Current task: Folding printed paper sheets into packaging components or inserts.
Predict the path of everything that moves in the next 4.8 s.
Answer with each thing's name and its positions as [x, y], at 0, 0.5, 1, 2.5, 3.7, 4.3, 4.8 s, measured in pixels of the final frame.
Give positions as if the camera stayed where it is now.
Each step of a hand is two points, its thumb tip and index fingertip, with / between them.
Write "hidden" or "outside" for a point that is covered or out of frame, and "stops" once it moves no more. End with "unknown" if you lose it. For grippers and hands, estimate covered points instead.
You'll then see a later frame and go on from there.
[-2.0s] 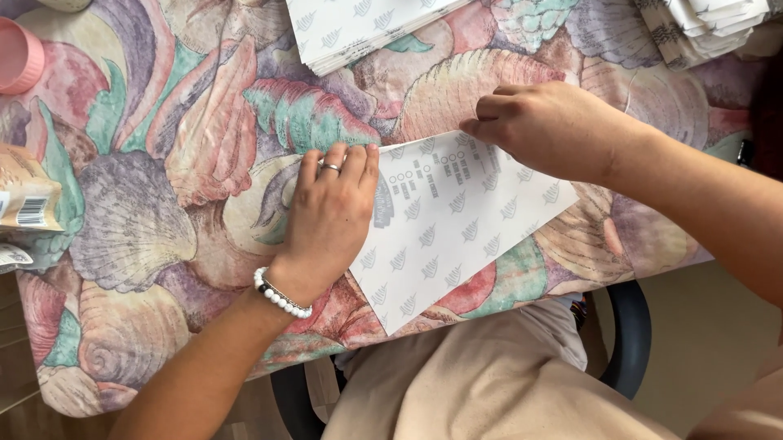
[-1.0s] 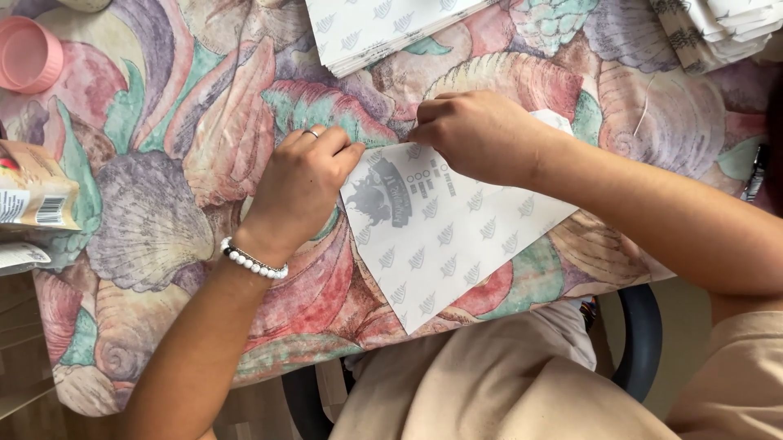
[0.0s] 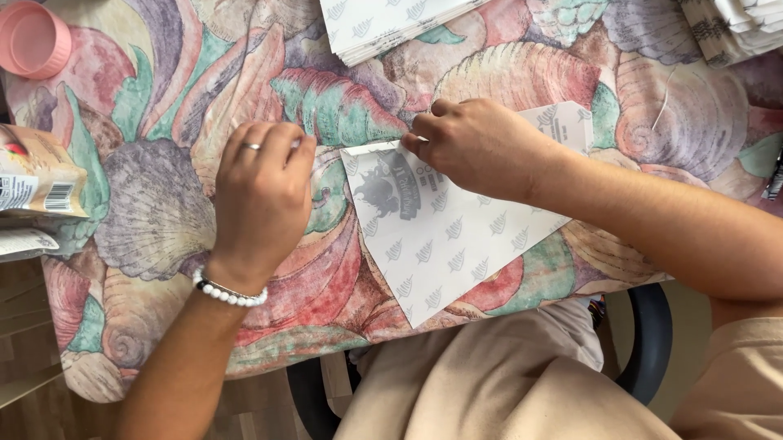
white printed paper sheet: [450, 211] [460, 210] [458, 212] [467, 209] stops
left hand: [305, 152]/[315, 147] [385, 178]/[399, 136] [383, 182]/[420, 133] [421, 175]/[438, 135] [393, 184]/[420, 137] [405, 183]/[438, 137] [405, 184]/[444, 139]
right hand: [436, 145]/[427, 147] [506, 120]/[469, 130] [516, 136]/[462, 127] [557, 134]/[512, 125] [550, 146]/[516, 132] [503, 138]/[474, 135] [502, 141]/[470, 131]

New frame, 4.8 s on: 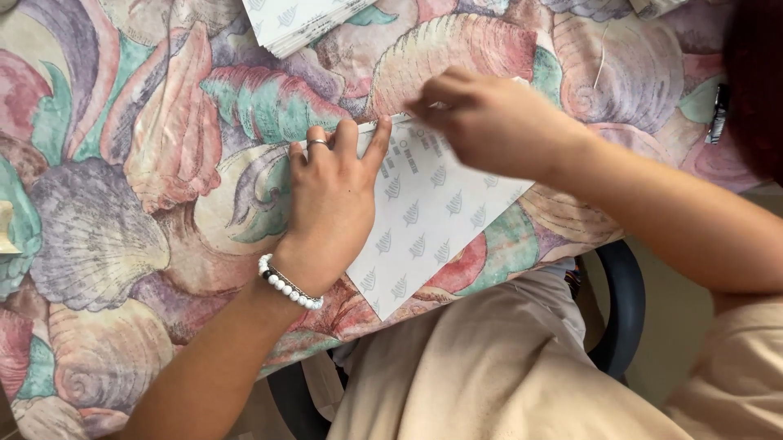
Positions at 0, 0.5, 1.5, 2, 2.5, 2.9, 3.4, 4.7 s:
white printed paper sheet: [421, 193] [433, 188] [475, 17] [483, 54] [492, 130] [456, 103] [499, 129] [495, 137]
left hand: [352, 175]/[385, 124] [435, 152]/[414, 107] outside/[366, 10] [197, 134]/[286, 61] [362, 136]/[361, 115] [331, 143]/[339, 126] [373, 202]/[381, 188] [367, 210]/[382, 197]
right hand: [442, 119]/[410, 113] [620, 70]/[583, 69] [547, 87]/outside [606, 47]/outside [481, 65]/[467, 73] [420, 123]/[429, 122] [442, 239]/[428, 212] [464, 192]/[458, 186]

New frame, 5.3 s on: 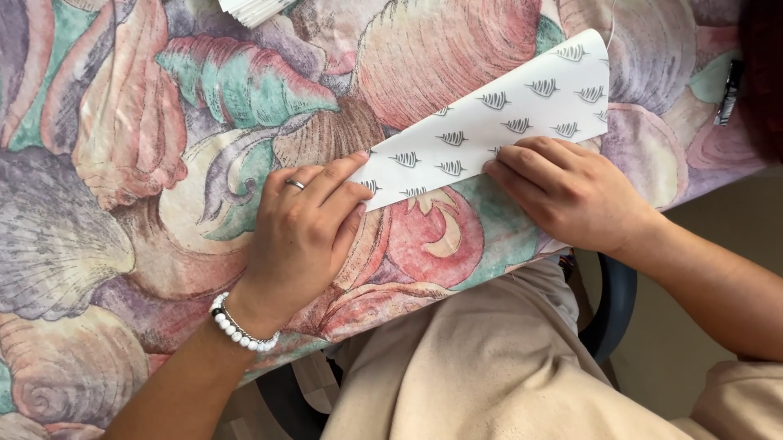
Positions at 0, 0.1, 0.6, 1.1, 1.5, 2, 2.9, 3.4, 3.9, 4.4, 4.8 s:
white printed paper sheet: [499, 128] [500, 128] [499, 127] [510, 116] [489, 116] [484, 125] [487, 126] [486, 125] stops
left hand: [360, 205]/[368, 197] [359, 205]/[369, 195] [359, 211]/[383, 169] [357, 213]/[381, 166] [357, 211]/[379, 168] [353, 218]/[403, 191] [377, 217]/[411, 194] [366, 205]/[401, 203] [365, 211]/[423, 170] [366, 209]/[421, 171] [378, 205]/[417, 172]
right hand: [511, 172]/[491, 164] [511, 170]/[494, 160] [511, 169]/[512, 162] [430, 182]/[384, 150] [451, 133]/[428, 119] [501, 140]/[497, 151] [516, 158]/[531, 158] [496, 175]/[479, 169] [516, 165]/[526, 161] [548, 150]/[543, 144] [444, 146]/[415, 116]

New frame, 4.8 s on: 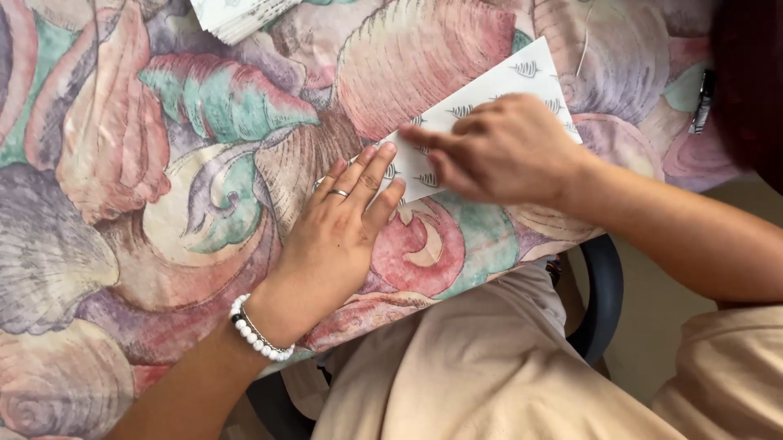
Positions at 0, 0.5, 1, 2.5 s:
white printed paper sheet: [470, 130] [466, 134] [468, 132] outside
left hand: [365, 214]/[403, 182] [358, 226]/[434, 190] [359, 218]/[413, 177] [472, 21]/[459, 12]
right hand: [428, 156]/[400, 126] [529, 121]/[525, 89] [549, 155]/[528, 156] [576, 23]/outside

